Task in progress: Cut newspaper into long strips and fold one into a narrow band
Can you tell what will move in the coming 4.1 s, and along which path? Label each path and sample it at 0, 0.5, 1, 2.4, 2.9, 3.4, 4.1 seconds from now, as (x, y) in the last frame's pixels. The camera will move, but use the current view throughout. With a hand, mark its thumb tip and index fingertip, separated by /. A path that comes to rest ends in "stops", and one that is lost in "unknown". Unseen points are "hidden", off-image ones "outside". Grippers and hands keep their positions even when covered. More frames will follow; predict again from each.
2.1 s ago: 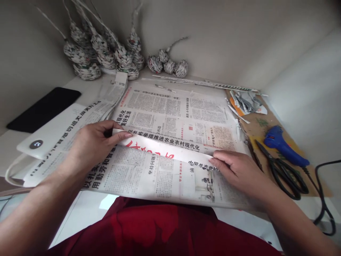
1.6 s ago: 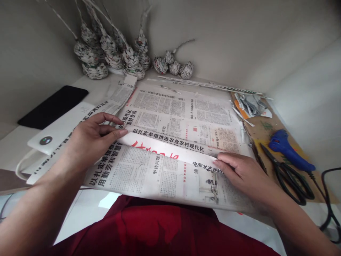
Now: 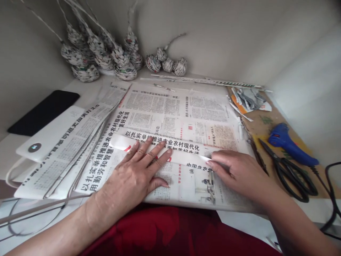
left hand: (166, 180)/(170, 153) (165, 178)/(170, 153) (163, 175)/(170, 152) (168, 173)/(170, 151) (181, 185)/(178, 150) (182, 186)/(185, 155) (184, 190)/(185, 154)
right hand: (209, 162)/(218, 170) (209, 162)/(221, 172) (209, 161)/(221, 171) (224, 162)/(232, 168) (231, 163)/(234, 164) (239, 166)/(238, 165) (264, 170)/(252, 161)

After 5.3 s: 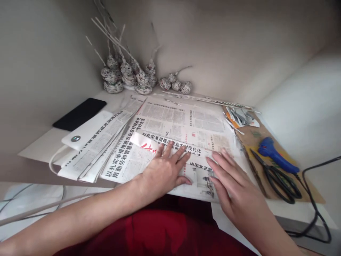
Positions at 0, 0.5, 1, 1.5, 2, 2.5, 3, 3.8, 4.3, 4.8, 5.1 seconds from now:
left hand: (189, 180)/(189, 154) (166, 153)/(167, 140) (141, 139)/(140, 134) (139, 139)/(138, 134) (136, 136)/(136, 130) (135, 135)/(135, 131) (138, 128)/(136, 130) (145, 131)/(143, 128) (145, 131)/(142, 128) (144, 136)/(140, 127) (139, 135)/(141, 128)
right hand: (213, 177)/(207, 154) (181, 157)/(175, 142) (183, 157)/(170, 147) (179, 162)/(168, 150) (177, 165)/(165, 150) stops

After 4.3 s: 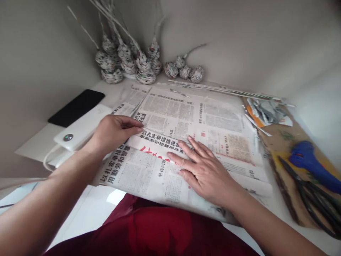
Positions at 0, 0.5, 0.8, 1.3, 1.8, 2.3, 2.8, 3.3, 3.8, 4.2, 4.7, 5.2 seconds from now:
folded newspaper strip with red lettering: (184, 155) (181, 152) (181, 152) (184, 152) (183, 154) (184, 155) (188, 157) (186, 155) (187, 156) (192, 159) (193, 161) (168, 144)
left hand: (145, 129)/(142, 126) (143, 136)/(140, 125) (138, 135)/(141, 125) (175, 226)/(179, 168) (149, 191)/(154, 151) (158, 195)/(160, 153) (176, 214)/(181, 164) (150, 174)/(156, 148) (163, 143)/(163, 138) (175, 151)/(175, 143) (179, 161)/(176, 150) (190, 159)/(190, 151)
right hand: (180, 170)/(168, 154) (180, 170)/(168, 154) (180, 171)/(169, 154) (179, 171)/(172, 148) (178, 173)/(173, 148) (181, 167)/(179, 140) (189, 162)/(190, 139) (242, 186)/(240, 160) (248, 190)/(236, 168) (248, 190)/(242, 167) (261, 195)/(288, 175) (226, 193)/(215, 178)

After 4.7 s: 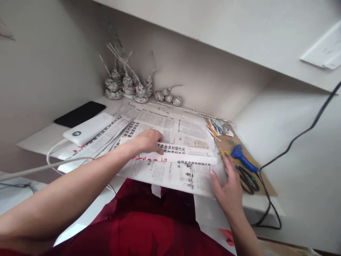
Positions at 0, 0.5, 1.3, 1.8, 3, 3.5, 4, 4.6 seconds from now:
folded newspaper strip with red lettering: (172, 152) (155, 138) (165, 154) (170, 153) (172, 151) (170, 152) (167, 155) (163, 153)
left hand: (162, 152)/(160, 145) (169, 147)/(169, 144) (159, 165)/(162, 152) (163, 166)/(166, 154) (180, 166)/(181, 155) (177, 164)/(180, 154) (162, 159)/(161, 143) (151, 160)/(149, 141)
right hand: (211, 171)/(222, 156) (189, 164)/(185, 161) (207, 165)/(203, 159) (212, 175)/(214, 165) (200, 161)/(203, 149) (172, 168)/(187, 153) (193, 173)/(206, 163) (170, 166)/(182, 152)

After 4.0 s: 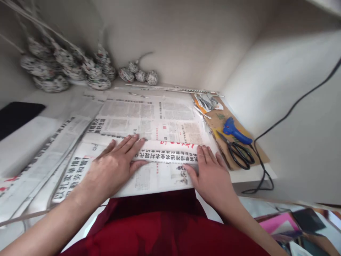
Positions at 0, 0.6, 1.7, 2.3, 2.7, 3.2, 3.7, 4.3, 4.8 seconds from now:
folded newspaper strip with red lettering: (152, 151) (146, 150) (149, 150) (144, 152) (153, 153) (157, 153) (158, 156) (154, 157) (149, 156)
left hand: (144, 160)/(141, 138) (131, 164)/(124, 139) (125, 158)/(118, 138) (118, 165)/(123, 154) (140, 159)/(141, 148) (148, 164)/(146, 153) (146, 160)/(145, 159) (144, 168)/(145, 168) (146, 162)/(141, 165)
right hand: (187, 164)/(199, 147) (157, 165)/(169, 142) (183, 169)/(194, 148) (188, 170)/(192, 151) (192, 162)/(193, 153) (188, 167)/(194, 156) (191, 169)/(198, 159) (185, 177)/(187, 171) (161, 163)/(162, 166)

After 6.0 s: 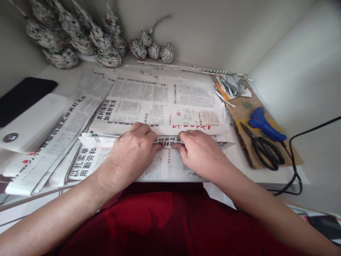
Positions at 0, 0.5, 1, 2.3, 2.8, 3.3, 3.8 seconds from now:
folded newspaper strip with red lettering: (162, 139) (162, 138) (159, 137) (160, 138) (160, 139) (157, 139) (154, 139)
left hand: (158, 144)/(153, 143) (157, 142)/(152, 135) (143, 141)/(137, 134) (146, 148)/(153, 150) (143, 144)/(137, 144) (120, 142)/(113, 141) (125, 146)/(117, 143)
right hand: (177, 143)/(180, 145) (176, 142)/(181, 142) (176, 143)/(184, 145) (166, 149)/(165, 149) (184, 147)/(188, 150) (196, 145)/(201, 149) (196, 145)/(202, 147)

